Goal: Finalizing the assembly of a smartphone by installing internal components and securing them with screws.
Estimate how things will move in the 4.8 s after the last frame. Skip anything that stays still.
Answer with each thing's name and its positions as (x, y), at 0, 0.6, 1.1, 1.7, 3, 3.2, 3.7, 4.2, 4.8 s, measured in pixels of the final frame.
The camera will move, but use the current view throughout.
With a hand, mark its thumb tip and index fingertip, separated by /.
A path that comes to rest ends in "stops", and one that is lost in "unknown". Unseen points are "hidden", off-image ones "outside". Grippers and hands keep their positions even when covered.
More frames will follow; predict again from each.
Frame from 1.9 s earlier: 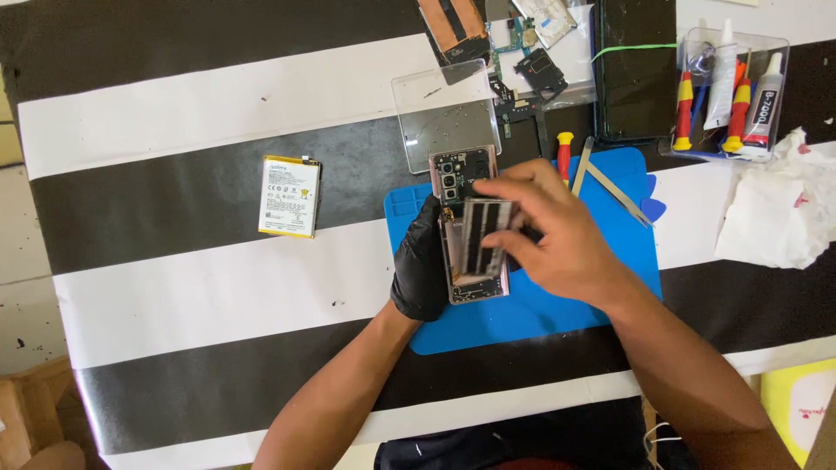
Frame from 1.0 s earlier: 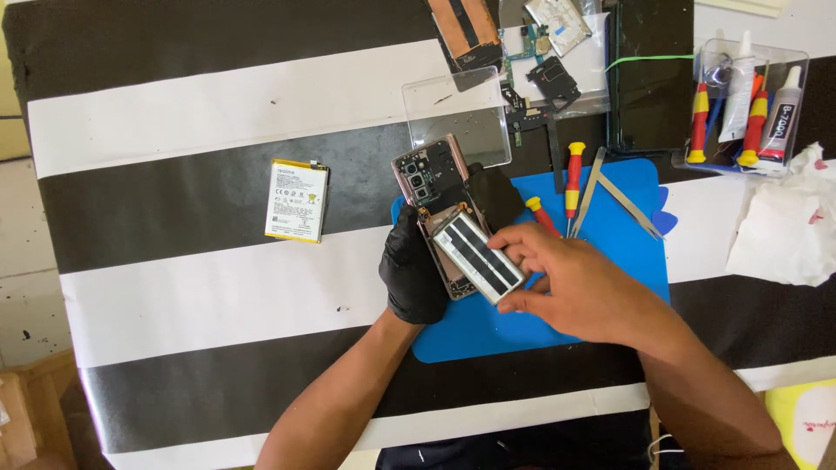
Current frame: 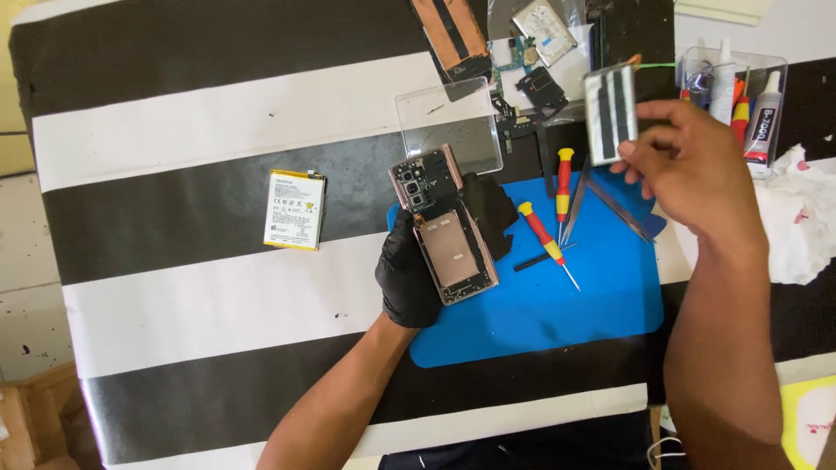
pink smartphone with open back: (444, 225) (444, 227) (447, 229) (456, 226) (466, 231) (467, 233) (468, 235) (468, 235) (476, 241)
silver battery with black adhesive strips: (610, 115) (572, 148) stops
small silver battery with printed label: (545, 31) (533, 21) (546, 89) (459, 255) (465, 266) (463, 260) (467, 264) (467, 263) (478, 269)
left hand: (403, 223)/(438, 193) (402, 219)/(443, 190) (410, 220)/(444, 192) (445, 200)/(455, 184) (416, 195)/(460, 194) (415, 197)/(458, 198) (432, 202)/(470, 202) (433, 198)/(473, 194) (446, 213)/(471, 199)
right hand: (622, 153)/(629, 118) (551, 54)/(558, 19) (556, 104)/(565, 84) (475, 261)/(463, 238) (474, 302)/(462, 238) (473, 290)/(463, 228) (461, 285)/(458, 226) (460, 278)/(453, 228) (470, 284)/(472, 240)

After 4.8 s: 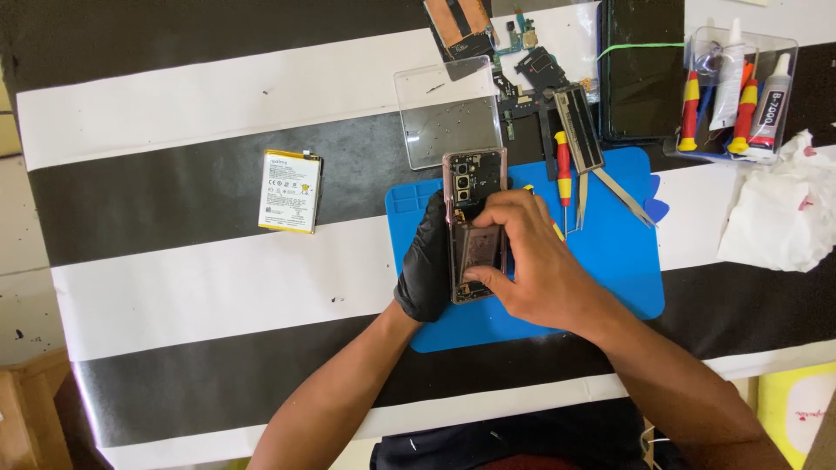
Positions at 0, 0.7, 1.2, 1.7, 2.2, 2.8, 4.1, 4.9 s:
pink smartphone with open back: (477, 226) (468, 222) (471, 226) (473, 226) (464, 222) (461, 220) (465, 221) (469, 223)
small silver battery with printed label: (479, 253) (466, 245) (471, 249) (481, 253) (521, 217) (473, 249) stops
left hand: (447, 197)/(472, 183) (425, 183)/(473, 178) (436, 184)/(481, 181) (444, 176)/(489, 185) (412, 184)/(459, 186) (418, 189)/(445, 191) (413, 204)/(444, 197) (461, 211)/(460, 174)
right hand: (470, 269)/(473, 224) (468, 251)/(461, 225) (467, 269)/(467, 216) (476, 268)/(477, 226) (524, 229)/(522, 193) (481, 261)/(487, 247) (472, 267)/(464, 233) (496, 229)/(491, 207)

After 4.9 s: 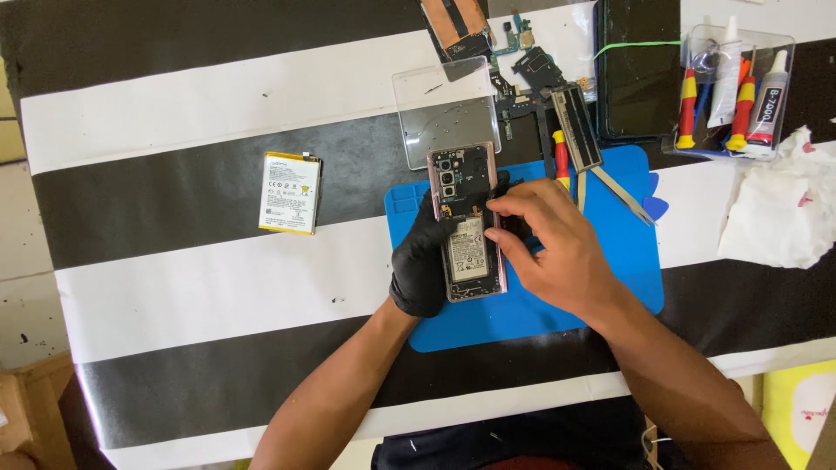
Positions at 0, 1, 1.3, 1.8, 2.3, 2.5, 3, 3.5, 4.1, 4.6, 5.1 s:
pink smartphone with open back: (468, 222) (469, 222) (465, 219) (462, 217) (465, 220) (468, 223) (474, 226) (479, 231) (478, 230) (485, 234) (466, 216)
small silver battery with printed label: (468, 249) (469, 250) (465, 247) (462, 245) (463, 248) (467, 249) (473, 253) (477, 253) (476, 254) (486, 261) (468, 245)
left hand: (459, 210)/(459, 173) (495, 238)/(465, 179) (476, 220)/(461, 170) (473, 205)/(481, 173) (491, 232)/(452, 174) (496, 238)/(454, 175) (488, 239)/(469, 181) (490, 239)/(471, 187) (501, 246)/(468, 179) (492, 259)/(459, 185) (485, 235)/(477, 173)
right hand: (495, 227)/(490, 205) (493, 235)/(490, 213) (475, 263)/(476, 237) (471, 264)/(469, 249) (520, 208)/(510, 201) (508, 209)/(499, 204) (494, 217)/(487, 213) (501, 212)/(496, 213) (505, 212)/(497, 214) (502, 221)/(507, 222) (500, 227)/(495, 222)

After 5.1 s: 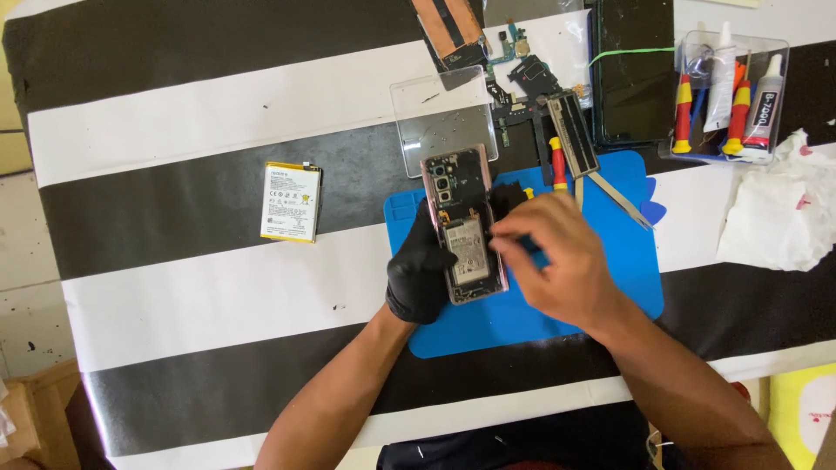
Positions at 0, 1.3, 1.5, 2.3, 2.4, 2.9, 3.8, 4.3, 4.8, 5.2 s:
pink smartphone with open back: (464, 225) (473, 238) (475, 240) (472, 242) (471, 243) (460, 239) stops
small silver battery with printed label: (466, 253) (471, 270) (473, 270) (469, 270) (466, 271) (460, 266) (454, 256) (462, 262) stops
left hand: (482, 243)/(474, 181) (465, 240)/(465, 208) (460, 242)/(455, 210) (427, 199)/(464, 188) (435, 203)/(475, 193) (431, 216)/(478, 202) (403, 220)/(429, 204) (401, 224)/(425, 205) (419, 218)/(440, 193) (456, 220)/(476, 181)
right hand: (497, 235)/(492, 231) (470, 258)/(475, 244) (478, 252)/(476, 240) (534, 199)/(539, 191) (546, 193)/(552, 185) (542, 231)/(529, 232) (541, 215)/(529, 212) (483, 244)/(479, 234) (605, 186)/(614, 186) (541, 231)/(554, 225)

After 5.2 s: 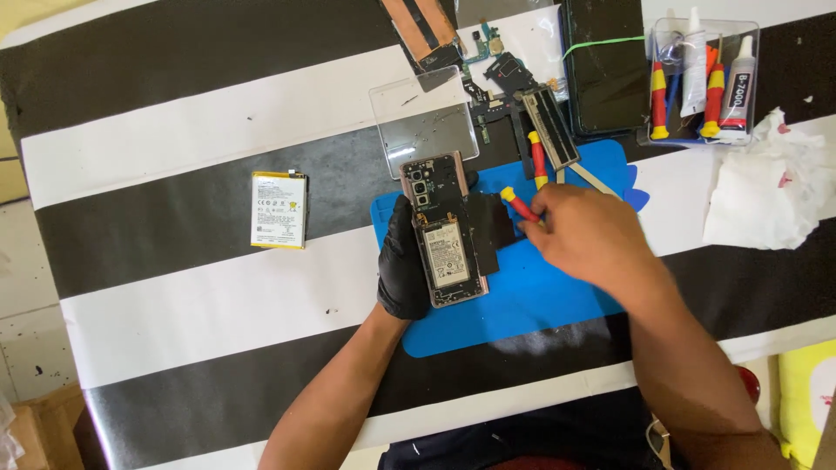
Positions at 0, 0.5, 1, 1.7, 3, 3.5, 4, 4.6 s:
red and yellow screwdriver: (526, 214) (536, 174) (497, 206) (496, 209) (452, 220) (445, 225) (446, 218) (455, 224)
left hand: (438, 217)/(458, 178) (433, 219)/(445, 181) (445, 226)/(441, 185) (469, 231)/(433, 175) (469, 230)/(437, 176) (471, 231)/(441, 176) (468, 230)/(432, 179) (468, 231)/(438, 175)
right hand: (527, 224)/(539, 218) (540, 197)/(588, 139) (506, 220)/(553, 176) (509, 218)/(557, 176) (484, 229)/(498, 191) (491, 229)/(487, 214) (496, 224)/(491, 215) (483, 245)/(510, 214)

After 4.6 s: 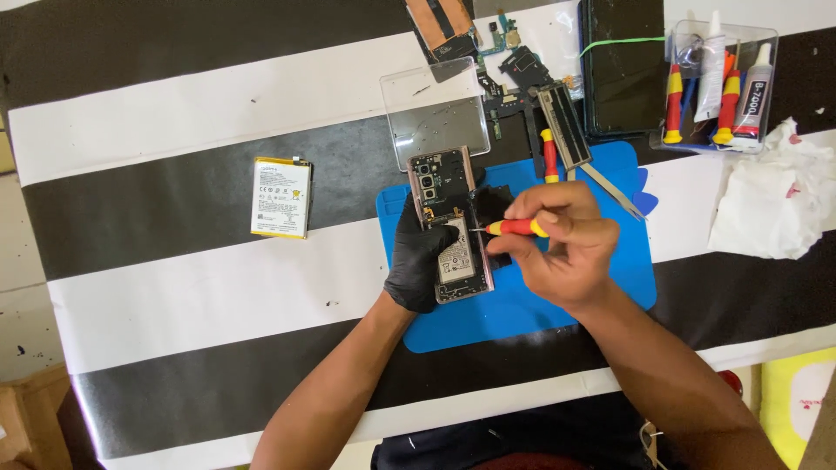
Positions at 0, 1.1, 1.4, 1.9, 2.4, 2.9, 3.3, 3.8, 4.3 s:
red and yellow screwdriver: (513, 227) (511, 219) (513, 217) (505, 211) (511, 216) (510, 215) (512, 211) (551, 186) (546, 185)
left hand: (478, 228)/(448, 169) (488, 228)/(439, 172) (486, 227)/(444, 173) (483, 228)/(435, 173) (477, 227)/(446, 173) (475, 230)/(443, 177) (481, 227)/(446, 174) (478, 236)/(468, 187) (488, 242)/(451, 180)
right hand: (494, 243)/(528, 213) (511, 223)/(541, 205) (505, 225)/(543, 199) (509, 218)/(529, 188) (518, 223)/(541, 205) (513, 219)/(539, 194) (503, 229)/(542, 192) (541, 189)/(605, 184) (534, 187)/(601, 181)

